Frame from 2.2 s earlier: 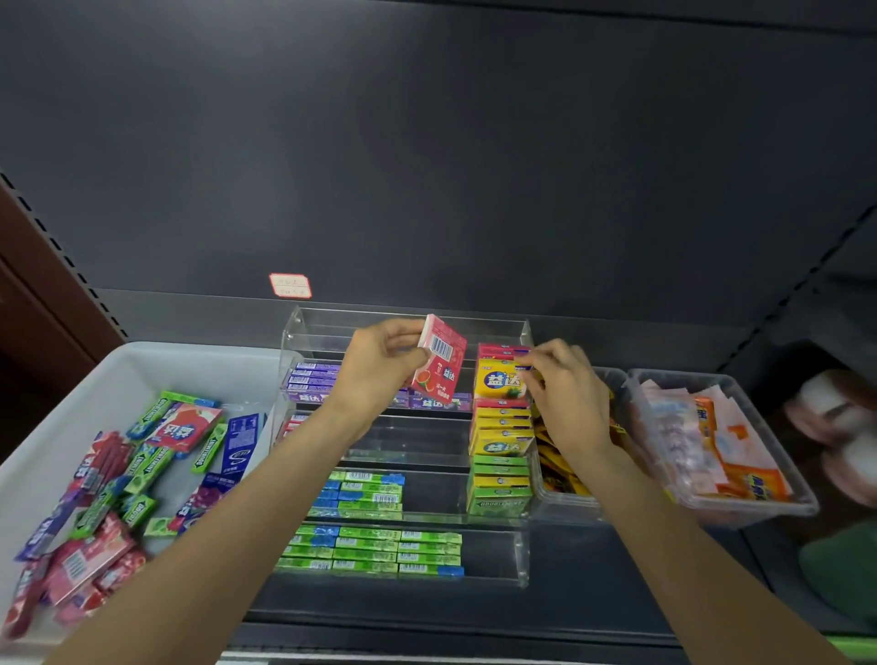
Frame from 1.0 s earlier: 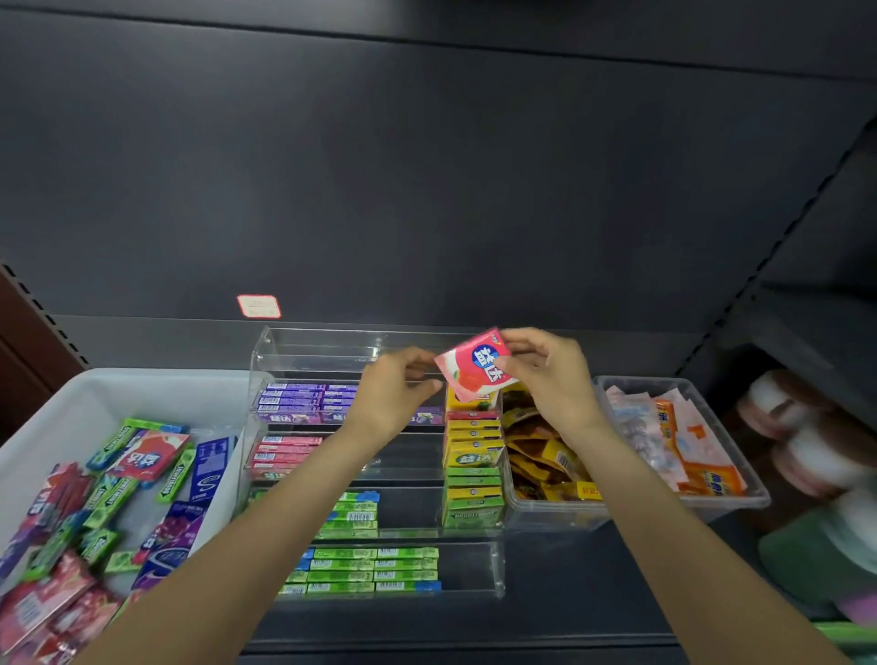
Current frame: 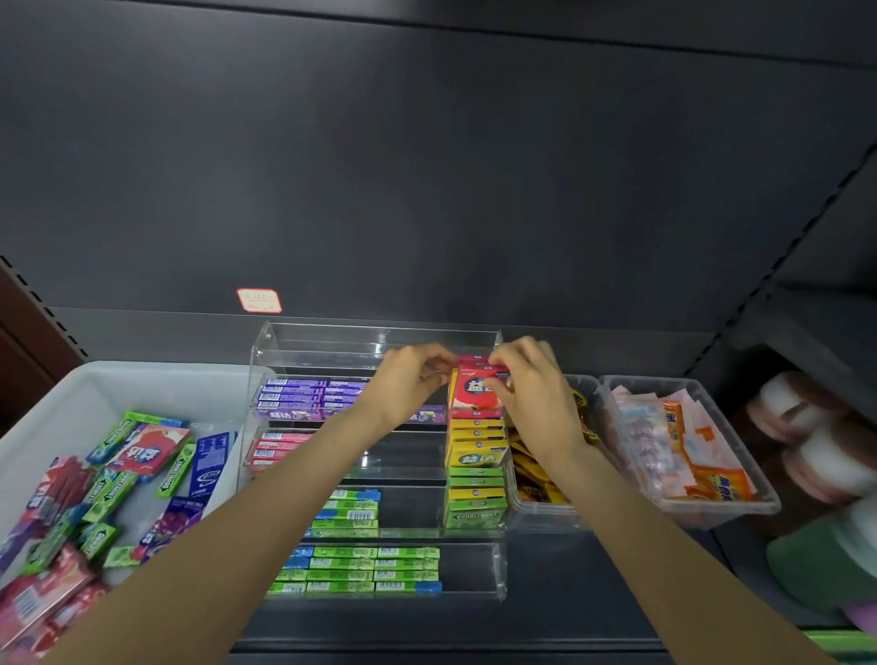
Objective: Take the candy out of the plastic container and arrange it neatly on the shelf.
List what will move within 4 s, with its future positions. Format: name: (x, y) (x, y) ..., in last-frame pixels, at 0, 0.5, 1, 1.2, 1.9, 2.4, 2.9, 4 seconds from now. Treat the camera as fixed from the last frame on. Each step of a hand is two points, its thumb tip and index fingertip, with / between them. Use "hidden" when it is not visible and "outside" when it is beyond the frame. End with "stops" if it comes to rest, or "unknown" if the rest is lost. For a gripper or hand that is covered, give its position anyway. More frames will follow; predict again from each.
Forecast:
red square gum box: (476, 391) (473, 398) (471, 399) (457, 396) (479, 398) stops
pink gum stick pack: hidden hidden hidden hidden hidden hidden (11, 562) (205, 447)
left hand: (440, 372)/(455, 360) (453, 381)/(456, 361) (453, 378)/(455, 358) (417, 384)/(423, 361) (19, 558)/(48, 524) (54, 597)/(85, 535) (46, 621)/(100, 558) (165, 445)/(160, 437)
right hand: (485, 375)/(490, 354) (489, 385)/(489, 370) (479, 393)/(478, 351) (450, 391)/(443, 358) (104, 536)/(110, 504) (127, 570)/(130, 539) (89, 537)/(99, 520) (286, 439)/(276, 417)

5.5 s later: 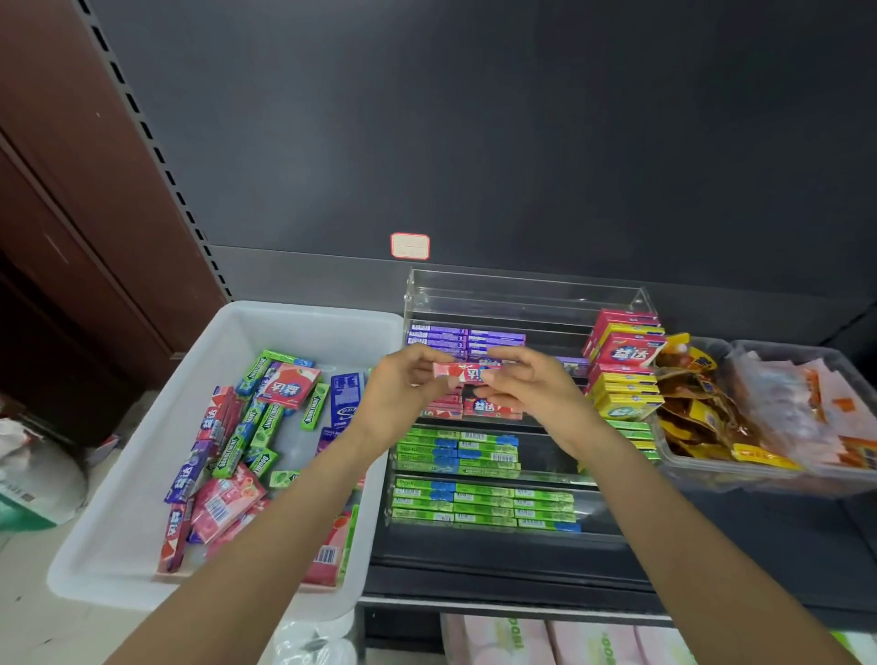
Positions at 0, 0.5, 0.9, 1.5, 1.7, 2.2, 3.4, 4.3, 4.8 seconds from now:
pink gum stick pack: (466, 372) (534, 362) (534, 372) (510, 381) (497, 397) (484, 402) stops
left hand: (459, 379)/(456, 362) (467, 408)/(466, 375) (478, 407)/(485, 383) (455, 415)/(485, 393) (450, 421)/(483, 395) (462, 409)/(479, 380) (216, 464)/(226, 438) (229, 433)/(231, 408) (245, 436)/(253, 412)
right hand: (482, 373)/(481, 355) (531, 358)/(530, 349) (533, 365)/(533, 352) (521, 383)/(505, 365) (509, 394)/(490, 378) (494, 399)/(478, 386) (281, 435)/(268, 419) (285, 489)/(294, 428) (285, 489)/(299, 429)

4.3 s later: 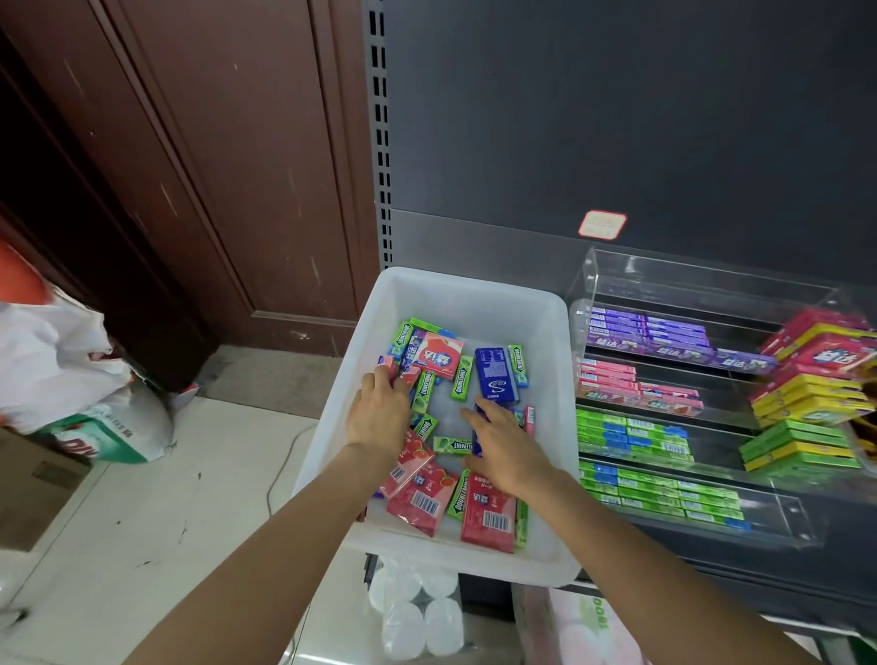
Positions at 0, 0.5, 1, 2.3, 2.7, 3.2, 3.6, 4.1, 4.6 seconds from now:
pink gum stick pack: (385, 367) (386, 371) (336, 364) (605, 357) (638, 359) (637, 360) (638, 363) (705, 369) (682, 378)
pink gum stick pack: hidden hidden hidden (665, 369) (685, 374) (655, 384) (659, 383) (667, 383) (667, 383)
left hand: (401, 396)/(398, 372) (416, 401)/(421, 378) (329, 376)/(328, 353) (604, 359)/(609, 340) (633, 362)/(647, 341) (633, 360)/(650, 344) (632, 367)/(647, 347) (664, 376)/(659, 352) (653, 399)/(656, 366)
right hand: (459, 455)/(460, 397) (459, 456)/(464, 399) (395, 406)/(406, 356) (679, 378)/(678, 359) (713, 378)/(700, 362) (687, 382)/(666, 375) (695, 377)/(670, 362) (741, 375)/(726, 362) (719, 379)/(704, 363)

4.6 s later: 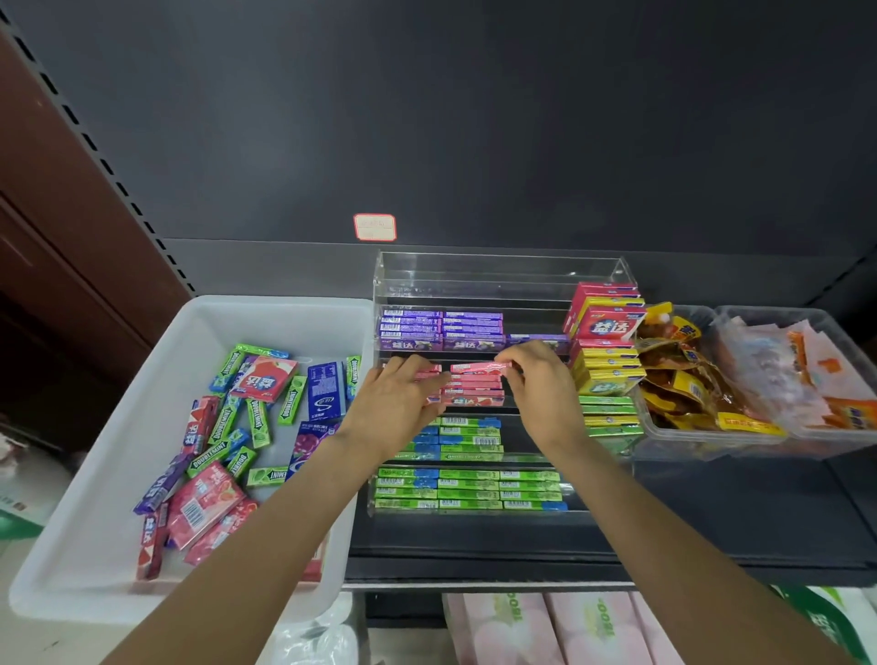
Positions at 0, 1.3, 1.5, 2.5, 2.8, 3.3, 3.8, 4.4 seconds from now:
green gum stick pack: (258, 422) (258, 422) (258, 422) (269, 372) (375, 378) (465, 434) (486, 426) (482, 436)
green gum stick pack: (292, 399) (292, 399) (291, 400) (312, 380) (416, 402) (531, 434) (517, 434) (507, 452)
left hand: (443, 396)/(452, 361) (230, 419)/(237, 399) (256, 426)/(240, 395) (248, 378)/(258, 366) (356, 384)/(368, 367) (444, 442)/(454, 424) (475, 434)/(480, 430) (468, 444)/(474, 439)
right hand: (508, 366)/(498, 351) (263, 389)/(272, 361) (272, 408)/(293, 371) (296, 376)/(301, 369) (407, 404)/(397, 382) (540, 439)/(532, 426) (547, 442)/(515, 416) (534, 455)/(512, 435)

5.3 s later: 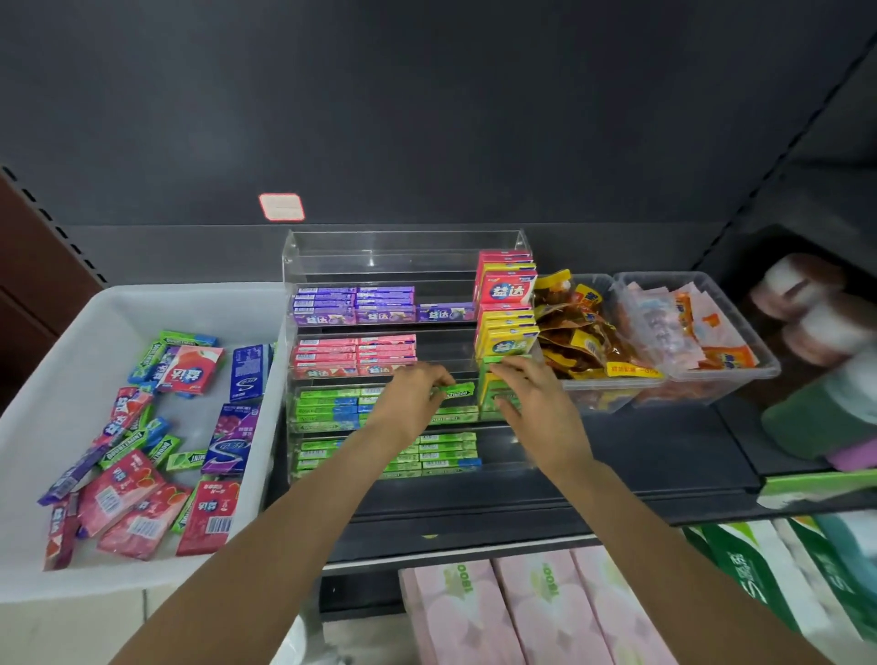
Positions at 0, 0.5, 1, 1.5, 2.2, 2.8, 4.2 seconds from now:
green gum stick pack: (454, 391) (459, 408) stops
green gum stick pack: (148, 361) (148, 361) (148, 361) (148, 361) (148, 361) (154, 349) (213, 325)
green gum stick pack with blue end: (188, 339) (188, 339) (188, 339) (188, 339) (188, 339) (186, 340) (258, 311)
left hand: (438, 390)/(452, 379) (442, 396)/(453, 392) (438, 394)/(449, 390) (442, 387)/(446, 381) (114, 385)/(119, 366) (153, 379)/(159, 347) (210, 343)/(205, 326)
right hand: (501, 399)/(492, 365) (510, 398)/(494, 369) (502, 389)/(492, 359) (490, 383)/(482, 355) (174, 358)/(176, 337) (190, 353)/(196, 330) (261, 331)/(257, 322)

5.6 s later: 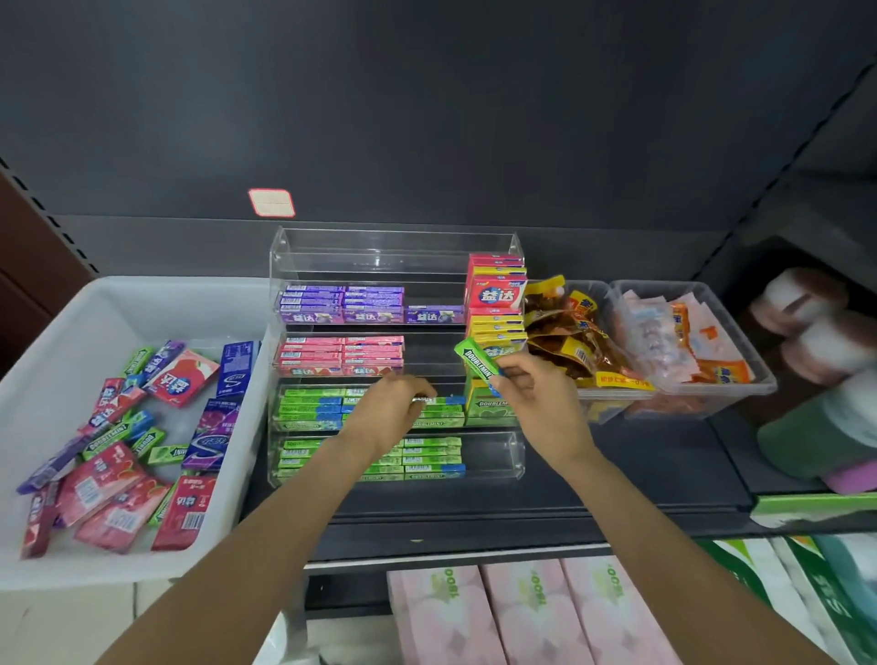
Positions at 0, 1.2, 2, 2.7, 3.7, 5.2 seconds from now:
green gum stick pack with blue end: (481, 365) (454, 379) (437, 390) stops
left hand: (418, 398)/(433, 388) (433, 381)/(441, 365) (415, 391)/(422, 379) (408, 389)/(422, 376) (417, 397)/(429, 382) (412, 406)/(447, 378)
right hand: (495, 375)/(491, 364) (472, 386)/(465, 362) (484, 394)/(479, 366) stops

